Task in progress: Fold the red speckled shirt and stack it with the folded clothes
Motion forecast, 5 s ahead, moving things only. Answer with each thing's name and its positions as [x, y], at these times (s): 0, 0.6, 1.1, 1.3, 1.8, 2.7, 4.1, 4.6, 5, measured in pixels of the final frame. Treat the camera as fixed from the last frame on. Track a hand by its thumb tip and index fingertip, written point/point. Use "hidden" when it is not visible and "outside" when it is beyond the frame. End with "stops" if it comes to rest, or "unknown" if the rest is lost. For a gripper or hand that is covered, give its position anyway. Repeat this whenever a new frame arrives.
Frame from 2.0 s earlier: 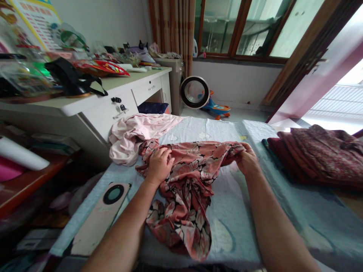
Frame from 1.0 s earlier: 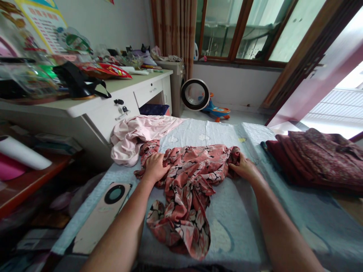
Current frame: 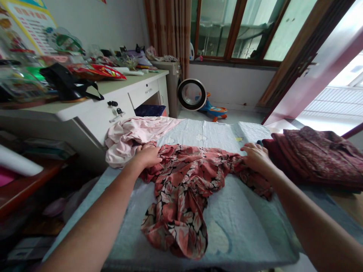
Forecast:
left hand: [161, 158]/[161, 152] [171, 149]/[174, 149] [178, 155]/[178, 157] [179, 146]/[178, 147] [179, 151]/[181, 150] [177, 149]/[179, 147] [172, 142]/[177, 144] [180, 146]/[182, 148] [175, 142]/[176, 145]
right hand: [240, 155]/[235, 151] [217, 152]/[213, 151] [214, 155]/[220, 164] [210, 146]/[209, 147] [201, 153]/[198, 150] [201, 155]/[198, 152] [206, 152]/[204, 150] [212, 145]/[214, 150] [210, 154]/[206, 151]

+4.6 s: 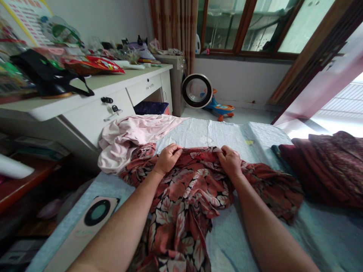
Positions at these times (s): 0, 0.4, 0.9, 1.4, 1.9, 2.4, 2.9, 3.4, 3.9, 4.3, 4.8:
left hand: [182, 150]/[183, 152] [176, 146]/[176, 148] [178, 152]/[178, 151] [176, 155]/[178, 154] [171, 150]/[173, 149] [169, 155]/[170, 154] [166, 153]/[169, 152] [174, 147]/[167, 136] [174, 155]/[171, 142] [170, 153]/[172, 139] [170, 149]/[172, 139]
right hand: [218, 150]/[220, 156] [216, 160]/[211, 156] [222, 148]/[221, 149] [222, 153]/[216, 148] [216, 153]/[216, 155] [221, 156]/[220, 155] [216, 153]/[217, 156] [223, 149]/[224, 143] [222, 148]/[226, 159] [219, 157]/[215, 153] [213, 156]/[214, 160]

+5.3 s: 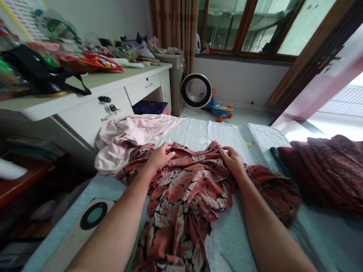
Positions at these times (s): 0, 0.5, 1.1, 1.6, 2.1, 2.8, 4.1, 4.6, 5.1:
left hand: [174, 153]/[173, 146] [171, 149]/[171, 151] [170, 153]/[169, 158] [170, 158]/[169, 156] [169, 160]/[172, 148] [173, 160]/[172, 159] [178, 153]/[171, 154] [181, 159]/[176, 162] [182, 150]/[178, 147]
right hand: [222, 149]/[221, 150] [223, 152]/[223, 152] [226, 151]/[224, 151] [221, 152]/[224, 161] [224, 147]/[224, 149] [224, 154]/[226, 152] [227, 151]/[226, 151] [218, 152]/[217, 155] [222, 151]/[222, 150]

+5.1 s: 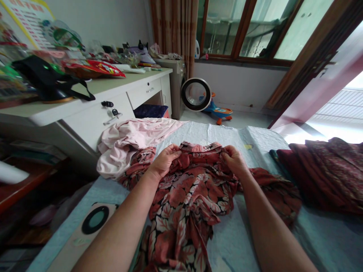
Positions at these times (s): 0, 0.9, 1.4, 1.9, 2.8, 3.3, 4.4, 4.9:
red floral shirt: [187, 197] [188, 198] [192, 181] [194, 176] [194, 176] [196, 170] stops
left hand: [183, 154]/[179, 150] [190, 155]/[188, 152] [192, 133]/[197, 125] [189, 133]/[190, 130] [188, 134]/[189, 133] [188, 124]/[187, 122] [158, 158]/[163, 145] [146, 132]/[151, 121]
right hand: [222, 154]/[222, 153] [223, 153]/[219, 153] [225, 133]/[223, 132] unknown

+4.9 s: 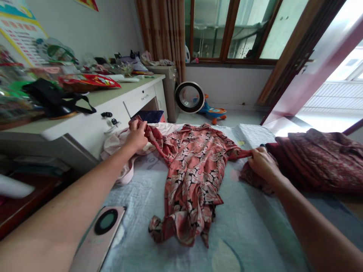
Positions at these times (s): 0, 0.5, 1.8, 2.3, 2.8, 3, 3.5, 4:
red floral shirt: [194, 168] [196, 168] [195, 173] [196, 170] [196, 174] [196, 175] [196, 173] [196, 177]
left hand: [145, 138]/[149, 127] [173, 218]/[178, 193] [154, 192]/[160, 187] [183, 233]/[187, 217] [178, 222]/[181, 227] [182, 232]/[181, 237] [157, 212]/[166, 198] [163, 207]/[170, 205]
right hand: [248, 160]/[246, 159] [230, 183]/[226, 180] [236, 192]/[233, 187] [231, 205]/[232, 195] [240, 210]/[236, 202] [247, 210]/[242, 203] [230, 209]/[229, 201] [254, 207]/[253, 200]

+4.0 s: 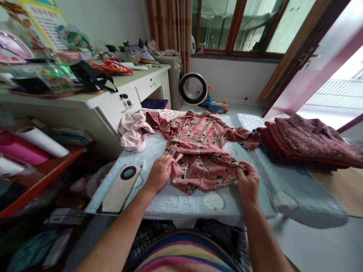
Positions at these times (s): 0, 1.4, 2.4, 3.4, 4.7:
left hand: [171, 164]/[175, 163] [163, 164]/[163, 160] [147, 153]/[149, 148] [193, 164]/[196, 162] [201, 186]/[201, 178]
right hand: [238, 166]/[238, 163] [219, 184]/[213, 184] [233, 164]/[230, 162] [227, 162]/[225, 163] [211, 179]/[212, 180]

